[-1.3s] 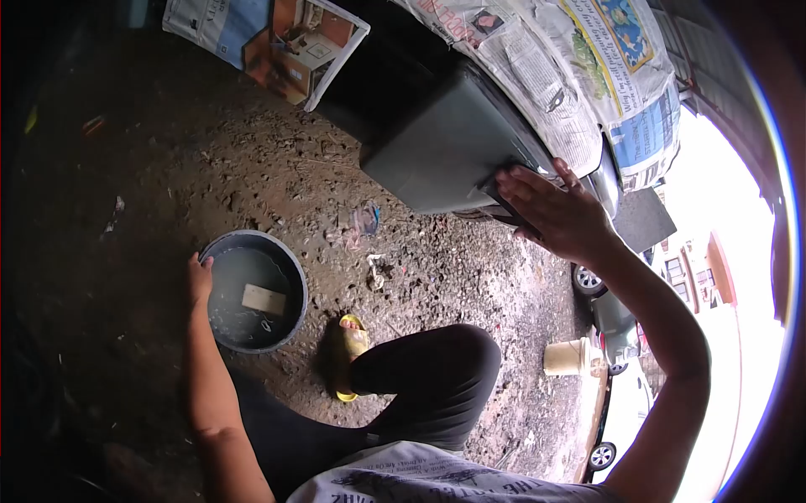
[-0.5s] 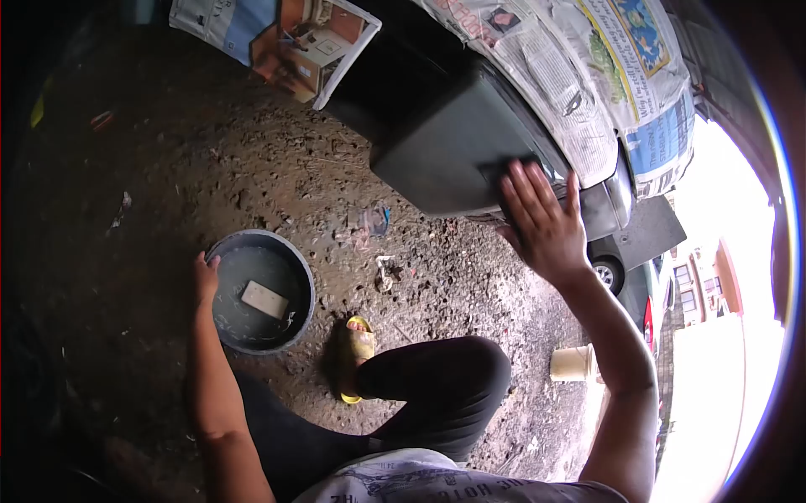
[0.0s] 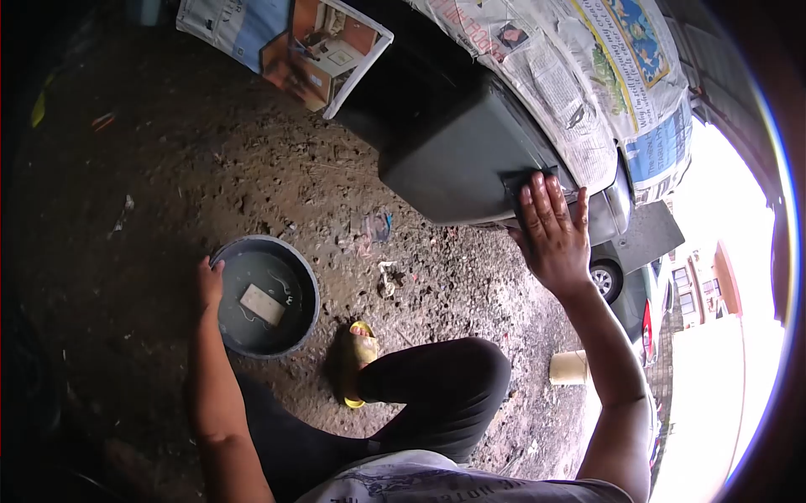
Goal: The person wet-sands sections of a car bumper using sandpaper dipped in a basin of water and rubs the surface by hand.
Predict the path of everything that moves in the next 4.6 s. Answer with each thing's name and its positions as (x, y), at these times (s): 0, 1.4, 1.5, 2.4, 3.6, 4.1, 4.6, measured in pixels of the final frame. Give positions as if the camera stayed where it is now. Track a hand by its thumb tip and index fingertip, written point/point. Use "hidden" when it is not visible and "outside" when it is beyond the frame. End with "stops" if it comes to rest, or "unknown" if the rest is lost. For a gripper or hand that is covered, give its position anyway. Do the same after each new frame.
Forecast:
dark folded sandpaper: (526, 189) (477, 100) hidden hidden hidden hidden (487, 115)
left hand: (220, 259)/(206, 254) (222, 261)/(209, 256) (222, 259)/(207, 254) (222, 258)/(209, 253) (220, 256)/(209, 248) (220, 257)/(208, 250) (233, 245)/(215, 228)
right hand: (509, 227)/(519, 183) (470, 154)/(459, 107) (434, 177)/(424, 158) (439, 153)/(428, 140) (386, 200)/(368, 185) (386, 193)/(381, 184) (482, 167)/(456, 131)

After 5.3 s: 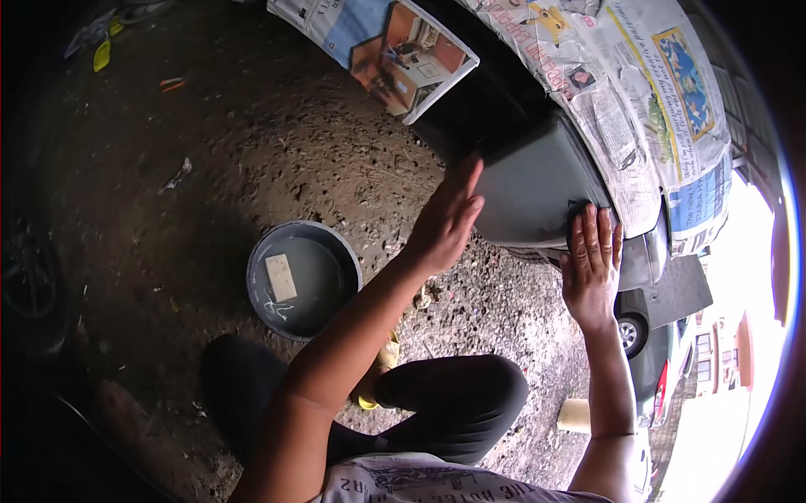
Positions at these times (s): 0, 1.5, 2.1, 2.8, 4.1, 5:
dark folded sandpaper: (584, 216) (563, 140) (492, 234) hidden (559, 212) (599, 240)
left hand: (477, 198)/(477, 160) (362, 274)/(360, 257) (353, 259)/(352, 245) (351, 257)/(348, 244) (271, 236)/(247, 227) (274, 244)/(249, 239)
right hand: (564, 252)/(576, 213) (531, 199)/(550, 148) (495, 270)/(485, 242) (458, 228)/(443, 194) (520, 217)/(563, 198) (594, 239)/(612, 241)

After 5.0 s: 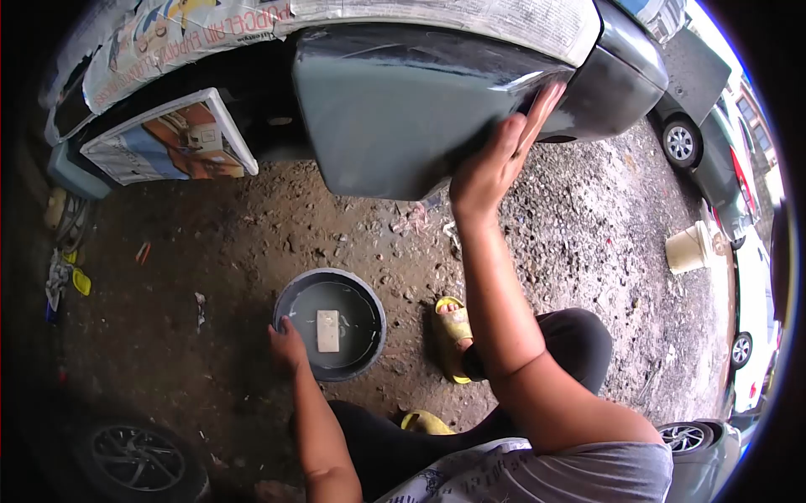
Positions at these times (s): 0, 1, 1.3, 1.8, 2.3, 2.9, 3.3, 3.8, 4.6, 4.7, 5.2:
dark folded sandpaper: (529, 106) (466, 179) (545, 104) (542, 98) (538, 117) (515, 157) hidden hidden (418, 277) (431, 280) (435, 288)
left hand: (285, 315)/(268, 324) (282, 317)/(269, 323) (281, 316)/(267, 321) (280, 318)/(267, 324) (280, 317)/(268, 323) (280, 318)/(266, 325) (297, 318)/(275, 309) (338, 344)/(331, 336) (428, 277)/(434, 279) (435, 285)/(440, 283) (413, 270)/(412, 271)
right hand: (510, 117)/(555, 88) (493, 163)/(508, 141) (530, 105)/(563, 79) (556, 98)/(567, 79) (572, 96)/(576, 72) (526, 158)/(541, 127) (335, 286)/(330, 272) (343, 331)/(342, 328) (414, 258)/(413, 262) (425, 261)/(427, 259) (425, 275)/(426, 272)

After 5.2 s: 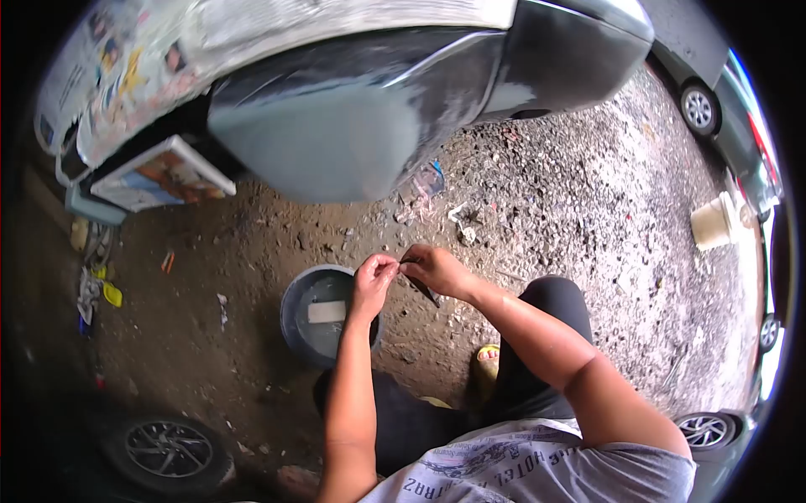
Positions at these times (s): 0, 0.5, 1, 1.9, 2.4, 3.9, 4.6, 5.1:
dark folded sandpaper: (418, 280) (453, 189) (513, 79) (497, 94) (499, 73) (489, 113) (482, 121) (470, 140)
left hand: (396, 264)/(396, 265) (391, 311)/(371, 319) stops
right hand: (403, 269)/(408, 265) (453, 181)/(457, 172) (502, 79)/(515, 69) (502, 71)/(514, 62) (505, 59)/(519, 46) (489, 117)/(503, 107) (486, 121)/(495, 112) (476, 129)/(485, 121)

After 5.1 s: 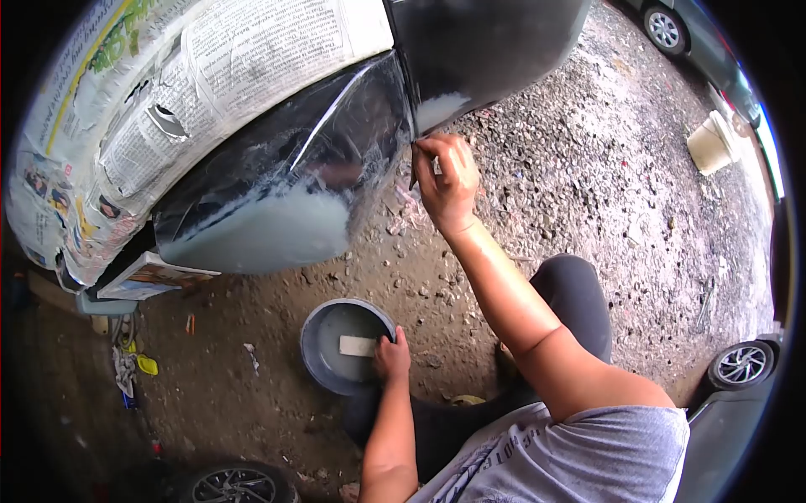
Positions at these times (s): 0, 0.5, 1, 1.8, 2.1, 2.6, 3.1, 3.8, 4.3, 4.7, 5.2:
dark folded sandpaper: (414, 166) (417, 162) (410, 174) (415, 236) (417, 255) hidden hidden hidden hidden hidden hidden
left hand: (400, 328)/(390, 342) (399, 326)/(391, 340) (400, 327)/(391, 342) (401, 327)/(391, 340) (402, 326)/(391, 339) (364, 340)/(373, 344) (387, 255)/(397, 275) (379, 210)/(407, 139) (383, 204)/(411, 144) (397, 204)/(416, 155) (394, 183)/(389, 160)
right hand: (419, 150)/(424, 141) (421, 147)/(426, 142) (414, 159)/(418, 156) (406, 187)/(406, 128) (406, 216)/(403, 186) (416, 294)/(411, 291) (416, 307)/(408, 306) (408, 309)/(399, 307) (415, 303)/(402, 301) (409, 306)/(397, 303) (405, 303)/(396, 298)

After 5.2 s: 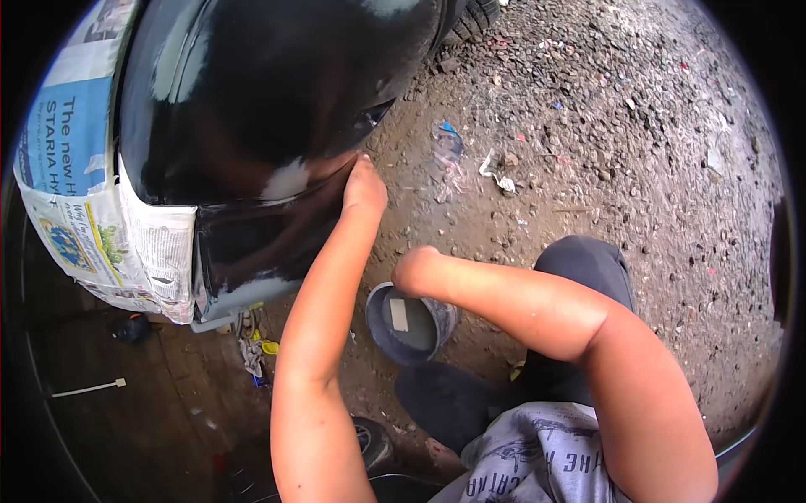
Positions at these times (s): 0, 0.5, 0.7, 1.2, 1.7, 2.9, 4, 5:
dark folded sandpaper: hidden (423, 268) (402, 278) (383, 316) (292, 239) (251, 238) (244, 236) (243, 225)
left hand: (375, 185)/(367, 163) (384, 263)/(389, 257) (386, 287)/(392, 279) (366, 292)/(377, 287) (410, 318)/(414, 320) (421, 318)/(426, 322) stops
right hand: (415, 293)/(411, 287) (398, 258)/(398, 249) (389, 267)/(388, 261) (396, 315)/(365, 299) (318, 254)/(273, 228) (289, 237)/(222, 225) (285, 245)/(222, 224) (282, 235)/(214, 216)

